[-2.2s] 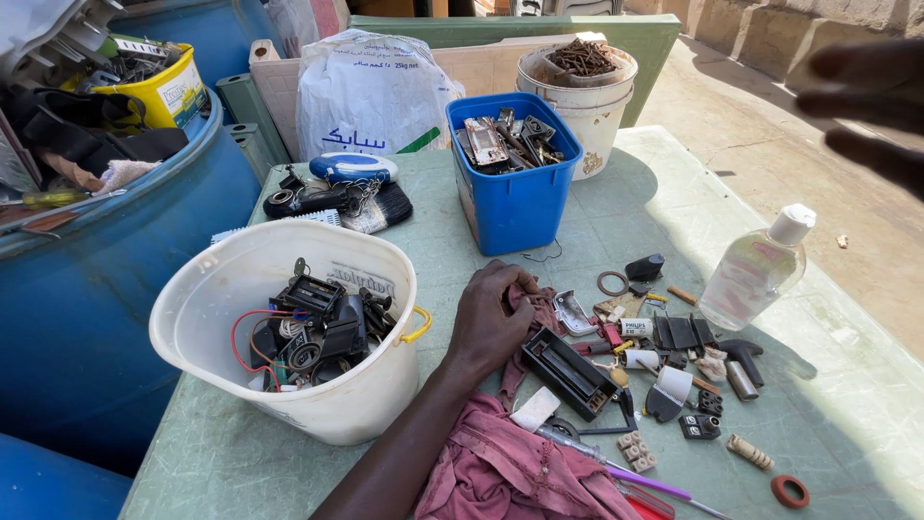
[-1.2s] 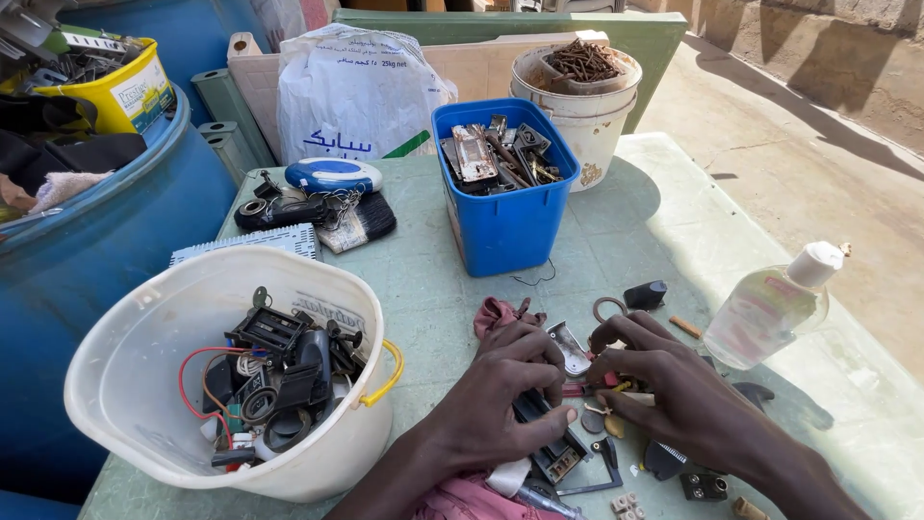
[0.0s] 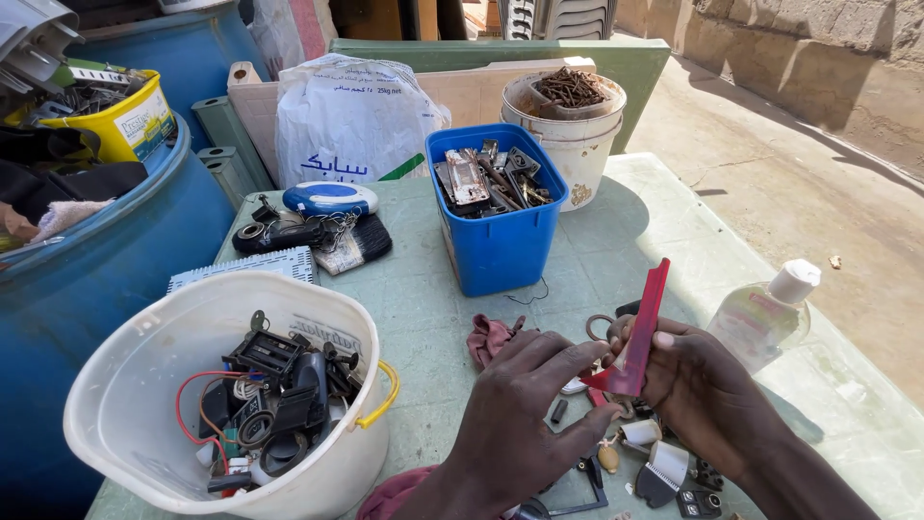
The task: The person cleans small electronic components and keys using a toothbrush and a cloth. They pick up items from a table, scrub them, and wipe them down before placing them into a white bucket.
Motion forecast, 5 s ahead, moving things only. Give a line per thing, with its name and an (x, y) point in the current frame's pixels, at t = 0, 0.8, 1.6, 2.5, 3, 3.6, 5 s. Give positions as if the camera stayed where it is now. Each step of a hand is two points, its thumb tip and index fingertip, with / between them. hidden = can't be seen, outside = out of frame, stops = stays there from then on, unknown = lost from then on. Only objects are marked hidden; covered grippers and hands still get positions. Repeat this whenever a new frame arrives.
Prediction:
red plastic piece: (638, 339) (548, 303) (259, 416) stops
clear bottle with white cap: (761, 321) (761, 321) (761, 321) (612, 236) stops
black plastic cap: (628, 309) (628, 309) (628, 309) (628, 309) (645, 310) (711, 319) (620, 406)
left hand: (617, 403)/(613, 344) (524, 345)/(533, 329) (290, 370)/(302, 327) (573, 419)/(587, 397) (500, 388)/(536, 353) (498, 377)/(522, 333) (561, 382)/(581, 370)
right hand: (656, 338)/(616, 327) (641, 351)/(593, 331) (875, 307)/(859, 330) (594, 262)/(595, 230) (644, 320)/(635, 303) (707, 339)/(703, 300) (613, 427)/(591, 376)

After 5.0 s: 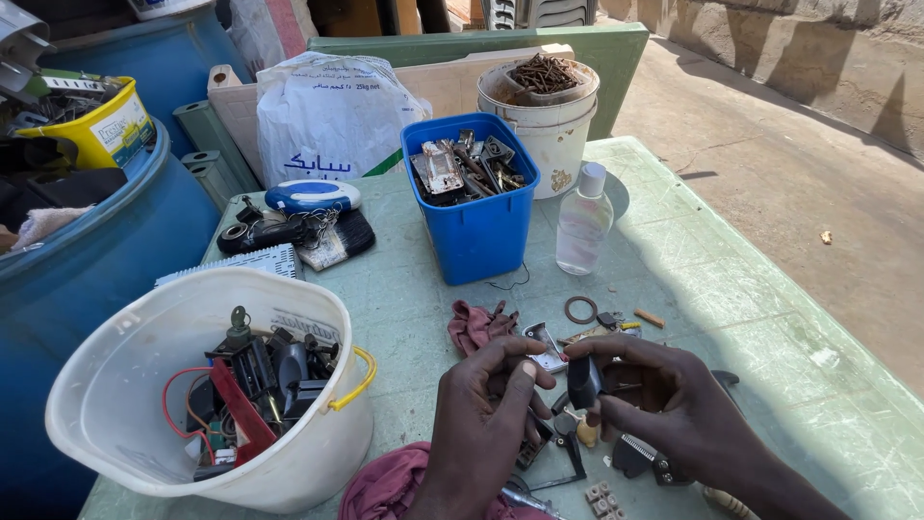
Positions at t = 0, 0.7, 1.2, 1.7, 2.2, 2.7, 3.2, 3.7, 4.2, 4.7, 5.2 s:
black plastic cap: (583, 381) (604, 395) (548, 360) (547, 360) (553, 376) (534, 412) (528, 407) (532, 414) (535, 419) (532, 418) (537, 424)
small black and metal trimmer head: (630, 456) (630, 456) (631, 455) (622, 381) (617, 375) (601, 380) (588, 376) (595, 386) stops
left hand: (533, 363)/(553, 351) (603, 419)/(600, 360) (554, 378)/(534, 348) (547, 378)/(543, 342) (531, 356)/(554, 357) (596, 396)/(593, 397) (584, 392)/(578, 392) (594, 404)/(582, 410) (596, 407)/(583, 416) (594, 405)/(580, 410) (595, 411)/(570, 426)
right hand: (585, 404)/(563, 357) (586, 392)/(602, 385) (618, 468)/(616, 463) (624, 398)/(616, 377) (629, 370)/(610, 367) (611, 383)/(620, 382) (610, 395)/(601, 360) (601, 402)/(593, 368) (604, 403)/(591, 383) (606, 395)/(579, 366) (606, 390)/(579, 387)

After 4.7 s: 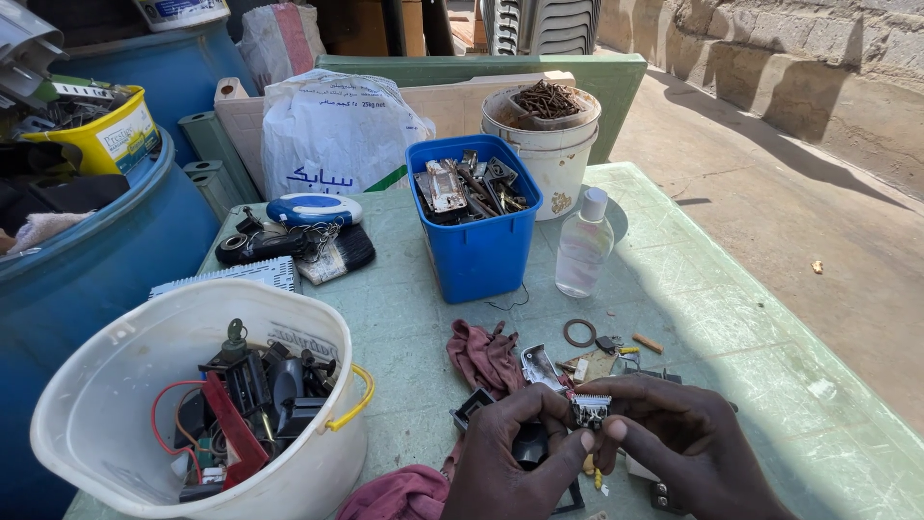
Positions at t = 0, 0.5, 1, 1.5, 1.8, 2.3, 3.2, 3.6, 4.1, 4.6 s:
black plastic cap: (530, 445) (535, 452) (530, 450) (528, 448) (527, 446) (527, 445) (529, 446) (530, 448) (521, 430) (525, 419)
small black and metal trimmer head: (591, 412) (592, 419) (589, 418) (587, 414) (586, 413) (583, 411) (580, 412) (584, 410) (611, 378) (612, 378)
left hand: (592, 433)/(578, 438) (593, 439)/(568, 454) (593, 436)/(573, 448) (598, 430)/(571, 442) (587, 432)/(570, 440) (582, 428)/(576, 433) (582, 429)/(575, 437) (585, 432)/(573, 438) (570, 417)/(567, 386) (520, 403)/(544, 373)
right hand: (605, 423)/(578, 393) (605, 418)/(577, 414) (599, 423)/(573, 404) (592, 431)/(570, 399) (596, 429)/(568, 397) (603, 431)/(580, 393) (593, 430)/(575, 396) (598, 428)/(576, 396) (622, 388)/(605, 362) (622, 387)/(603, 361)

